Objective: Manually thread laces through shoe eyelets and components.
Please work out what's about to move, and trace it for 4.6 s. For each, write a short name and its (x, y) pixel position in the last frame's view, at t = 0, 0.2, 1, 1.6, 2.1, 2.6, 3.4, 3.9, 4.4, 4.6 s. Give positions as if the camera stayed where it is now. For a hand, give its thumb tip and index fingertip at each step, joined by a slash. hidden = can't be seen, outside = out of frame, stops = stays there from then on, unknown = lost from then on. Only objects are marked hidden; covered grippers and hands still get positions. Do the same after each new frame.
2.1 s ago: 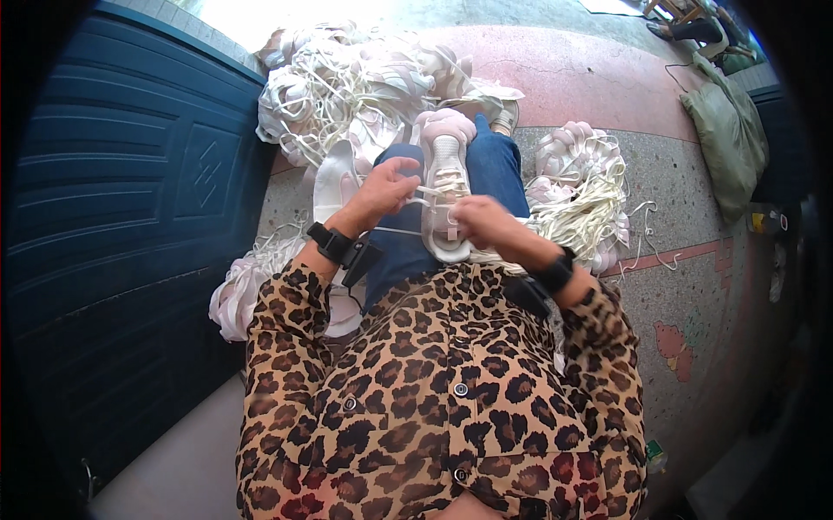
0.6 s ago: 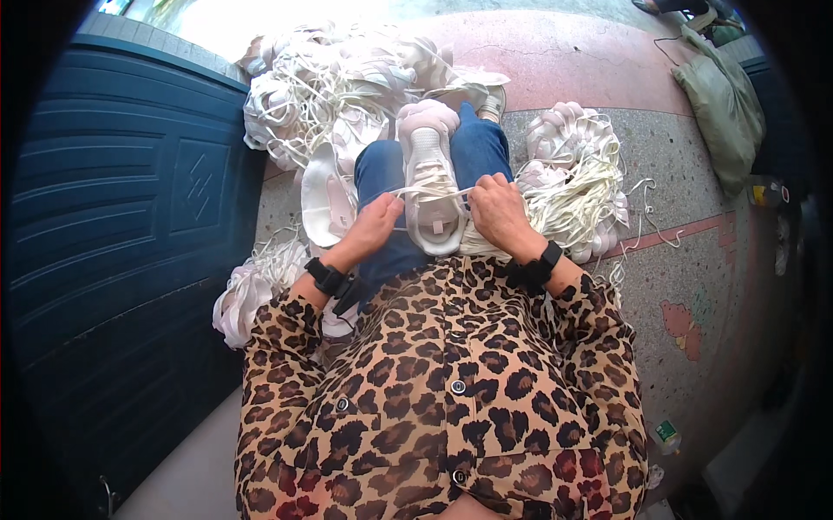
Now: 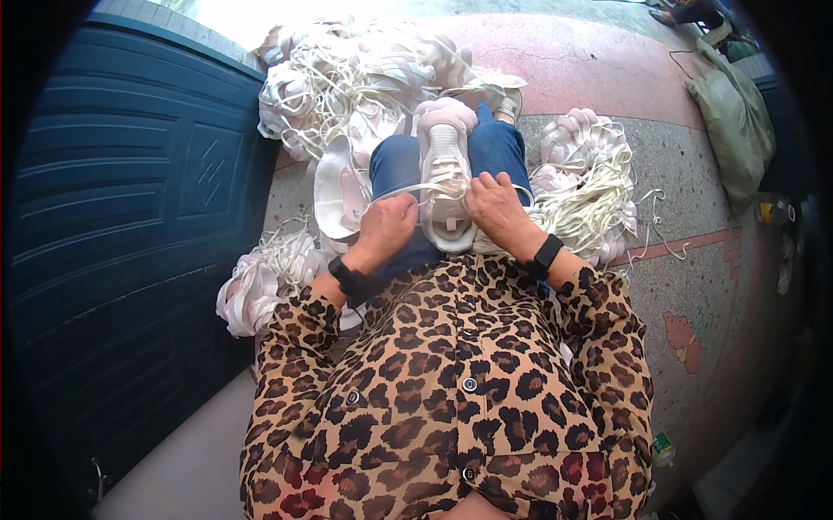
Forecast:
pink and white shoe upper: (341, 190) (341, 190) (341, 190) (341, 190) (339, 195) (334, 210) (450, 166) (445, 156) (444, 156) (445, 148)
white shoelace: hidden hidden hidden hidden hidden hidden (386, 146) (382, 145) (403, 137) (402, 135)
left hand: (415, 206)/(412, 205) (415, 211)/(410, 212) (433, 218)/(433, 210) (445, 145)/(439, 147) (320, 197)/(318, 201) (342, 235)/(334, 242) (362, 211)/(355, 178) (424, 200)/(429, 180) (435, 220)/(450, 197) (447, 215)/(465, 193)
right hand: (476, 206)/(478, 204) (481, 202)/(483, 202) (477, 213)/(474, 207) (457, 135)/(462, 132) (520, 170)/(519, 161) (338, 199)/(359, 219) (492, 126)/(482, 132) (488, 197)/(478, 207) (487, 176)/(487, 171) (463, 176)/(477, 144)

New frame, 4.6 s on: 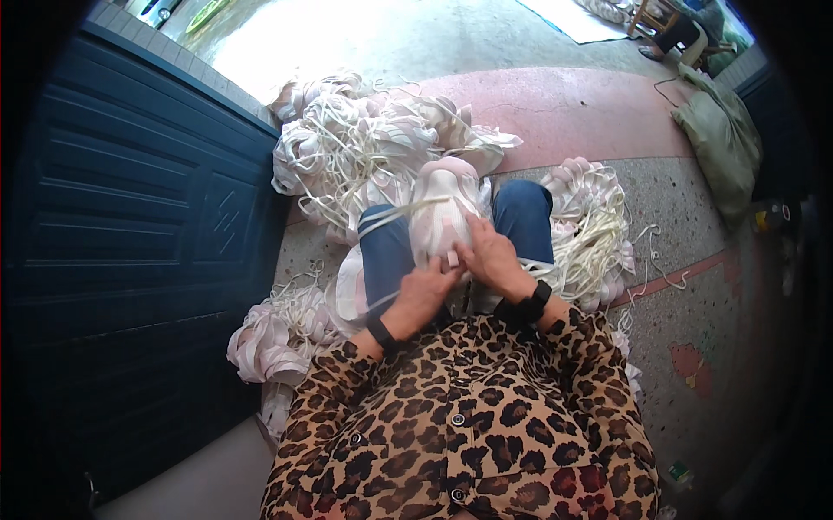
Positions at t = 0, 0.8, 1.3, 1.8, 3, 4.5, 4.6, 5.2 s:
pink and white shoe upper: (442, 221) (444, 236) (440, 249) (448, 250) (448, 250) (452, 254) stops
white shoelace: (404, 211) (414, 224) (410, 229) (409, 221) (451, 234) (465, 221) stops
left hand: (445, 282)/(461, 262) (447, 297)/(469, 287) (393, 252)/(392, 239) (328, 214)/(338, 203) (168, 214)/(174, 211) (452, 230)/(451, 225) (458, 239)/(452, 239) (468, 243)/(457, 243)
right hand: (459, 247)/(471, 216) (462, 267)/(471, 248) (447, 233)/(444, 225) (459, 217)/(452, 211) (661, 202)/(654, 187) (468, 248)/(474, 238) stops

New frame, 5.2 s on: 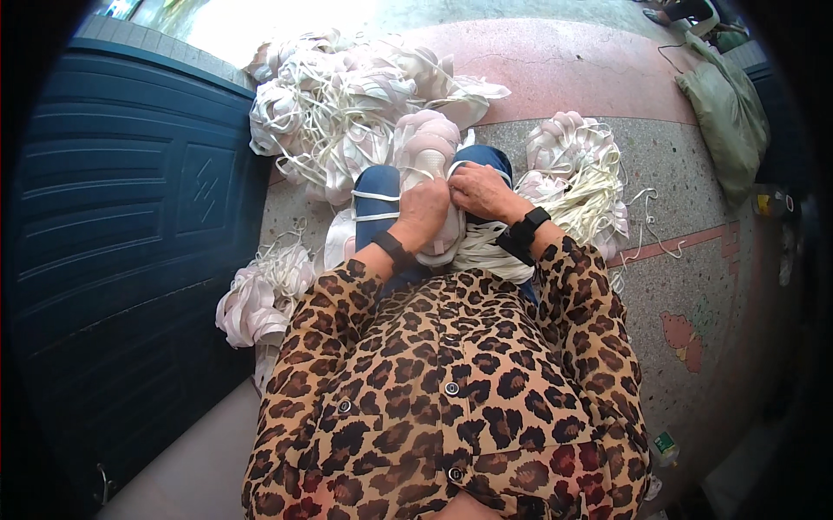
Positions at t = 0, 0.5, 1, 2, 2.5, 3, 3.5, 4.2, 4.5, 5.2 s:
white shoelace: (448, 174) (428, 188) (424, 186) (454, 192) (422, 192) (420, 177) (424, 173) (424, 188) (424, 186) (444, 186)
left hand: (448, 194)/(437, 195) (358, 185)/(364, 175) (125, 175)/(129, 167) (444, 165)/(443, 164) (411, 199)/(411, 200) (409, 183)/(405, 186) (421, 184)/(412, 187) (408, 202)/(413, 192) (405, 203)/(418, 189) (447, 227)/(451, 220)
right hand: (453, 195)/(452, 191) (648, 198)/(637, 198) (585, 178)/(582, 198) (514, 264)/(518, 264) (430, 196)/(428, 184) (428, 179)/(434, 175) (428, 176)/(433, 175) (418, 195)/(426, 200) (418, 201)/(425, 200) (472, 225)/(467, 225)

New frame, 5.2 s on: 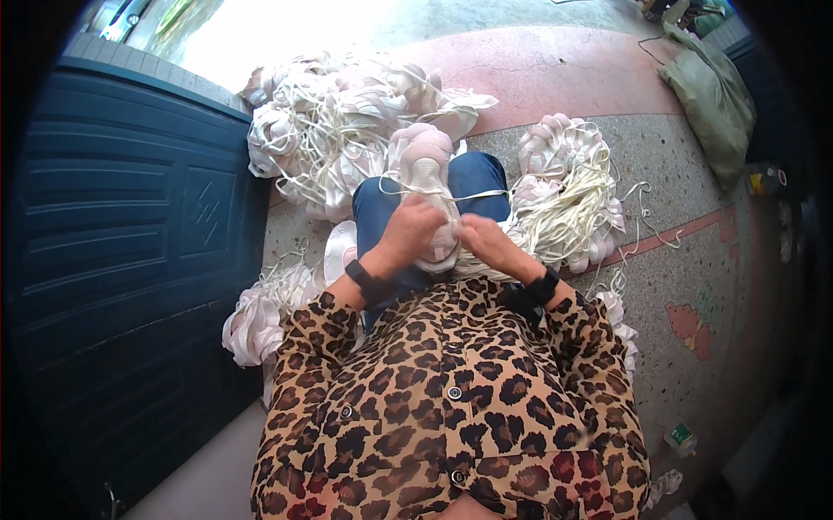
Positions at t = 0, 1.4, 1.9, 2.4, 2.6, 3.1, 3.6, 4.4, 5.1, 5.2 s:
white shoelace: (436, 194) (437, 169) (460, 184) (479, 198) (478, 195) (448, 204) (444, 201) (444, 182) (416, 202) (418, 200)
left hand: (442, 232)/(445, 225) (424, 168)/(406, 159) (413, 169)/(411, 159) (436, 198)/(434, 194) (426, 188)/(430, 180) (406, 187)/(416, 167) (395, 187)/(389, 171) (415, 207)/(411, 195) (186, 205)/(193, 201) (210, 194)/(217, 189)
right hand: (466, 230)/(462, 230) (531, 95)/(504, 83) unknown

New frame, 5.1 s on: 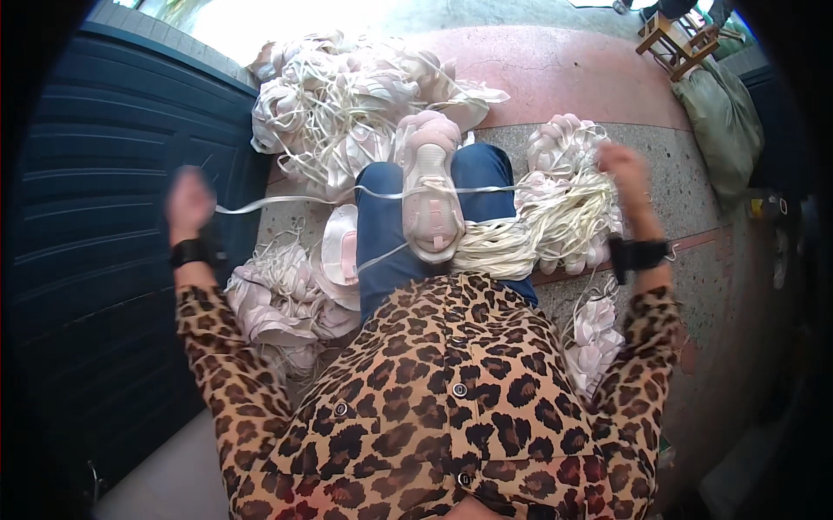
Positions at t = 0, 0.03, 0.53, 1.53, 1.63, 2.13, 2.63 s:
white shoelace: (432, 188) (433, 187) (434, 179) (434, 178) (434, 179) (436, 182) (446, 166)
left hand: (182, 175)/(190, 171) (208, 165)/(216, 160) (402, 194)/(400, 193) (426, 205)/(413, 200) (417, 207)/(410, 202) (415, 200)/(413, 196) (441, 170)/(436, 164)
right hand: (648, 146)/(641, 140) (613, 148)/(606, 143) (466, 190)/(468, 186) (454, 198)/(463, 192) (456, 197)/(464, 192) (459, 198)/(459, 190) (458, 199)/(460, 198)

